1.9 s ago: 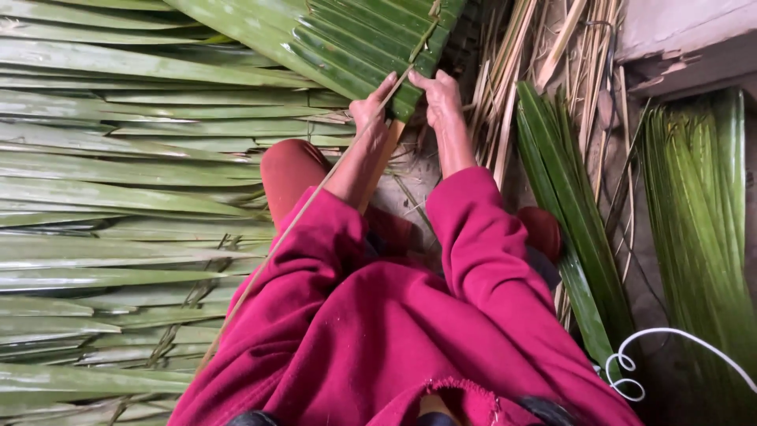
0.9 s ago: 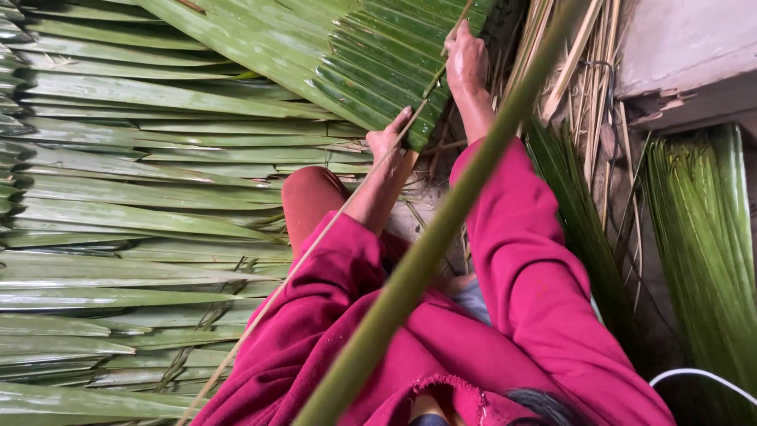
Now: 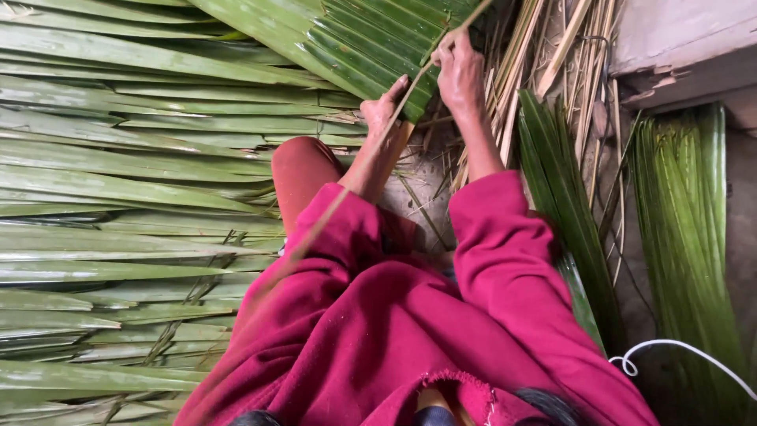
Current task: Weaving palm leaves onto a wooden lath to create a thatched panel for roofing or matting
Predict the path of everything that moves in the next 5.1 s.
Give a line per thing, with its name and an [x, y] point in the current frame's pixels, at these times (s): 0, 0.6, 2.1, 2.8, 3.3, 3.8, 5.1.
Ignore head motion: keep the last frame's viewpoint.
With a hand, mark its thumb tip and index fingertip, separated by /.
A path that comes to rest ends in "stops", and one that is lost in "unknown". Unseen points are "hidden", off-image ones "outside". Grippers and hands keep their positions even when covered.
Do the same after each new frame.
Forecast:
long thin binding strip: [419, 76] [412, 88] [408, 86] [406, 87] [393, 90] [430, 54] [396, 88]
right hand: [446, 42]/[445, 40] [440, 60]/[442, 57] [430, 66]/[435, 62] [429, 59]/[436, 62] [451, 78]/[458, 62] [411, 143]/[413, 141] [430, 103]/[417, 97]

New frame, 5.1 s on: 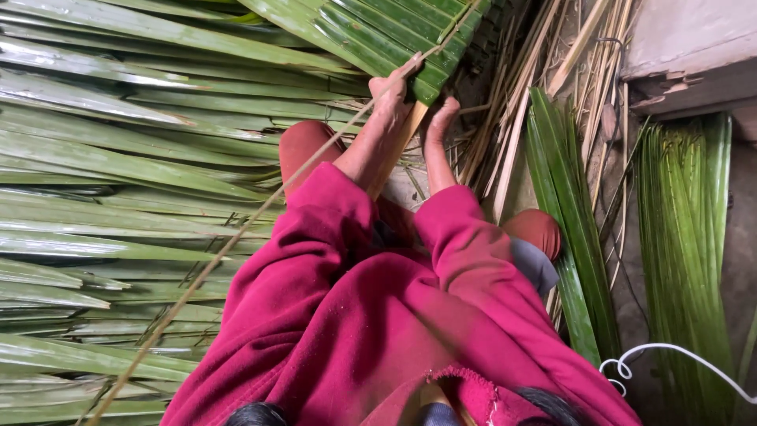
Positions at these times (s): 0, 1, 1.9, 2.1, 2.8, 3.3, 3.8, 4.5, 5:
long thin binding strip: [405, 73] [445, 46] [451, 49] [449, 49] [387, 133] [454, 39] [465, 51] [438, 66] [441, 63]
folded palm leaf panel on wooden lath: [388, 33] [389, 31] [390, 37] [388, 37] [386, 42] [382, 35] [389, 27] [384, 27] [392, 16]
left hand: [414, 60]/[414, 72] [411, 63]/[412, 78] [409, 69]/[409, 86] [410, 69]/[408, 84] [409, 69]/[402, 94] [406, 74]/[403, 87] [411, 78]/[409, 81] [415, 72]/[413, 79] [417, 71]/[414, 83]
right hand: [439, 91]/[426, 84] [430, 94]/[423, 89] [418, 86]/[420, 84] [428, 77]/[428, 76] [348, 219]/[344, 217] [573, 82]/[575, 70] [492, 17]/[482, 12] [445, 23]/[445, 23] [452, 28]/[455, 17]

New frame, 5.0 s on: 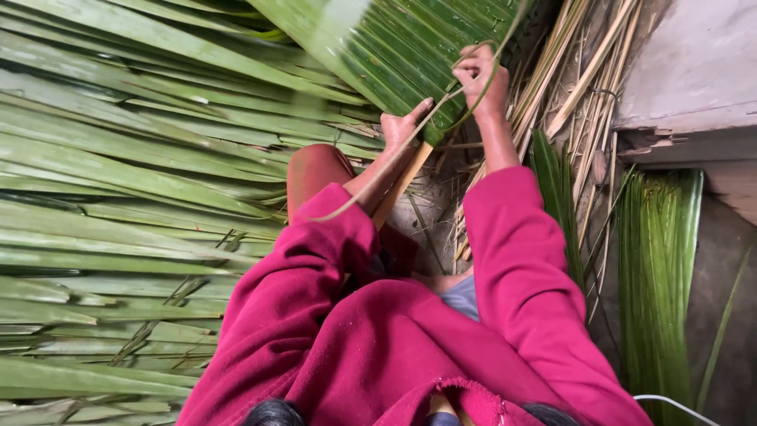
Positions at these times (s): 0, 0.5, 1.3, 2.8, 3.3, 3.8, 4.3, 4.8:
long thin binding strip: [450, 97] [470, 87] [469, 94] [471, 85] [467, 83] [464, 87] [474, 74] [470, 86]
folded palm leaf panel on wooden lath: [408, 52] [425, 35] [424, 47] [411, 61] [410, 55] [407, 56] [412, 55] [415, 59]
left hand: [427, 102]/[423, 113] [437, 106]/[421, 106] [443, 105]/[431, 117] [425, 107]/[424, 103] [430, 107]/[415, 113] [422, 107]/[410, 112] [426, 100]/[421, 113] [428, 102]/[425, 116]
right hand: [461, 68]/[465, 59] [441, 143]/[446, 122] [434, 120]/[442, 122] [431, 124]/[433, 124] [420, 126]/[427, 129] [417, 133]/[421, 133] [424, 127]/[424, 128] [432, 126]/[430, 116]

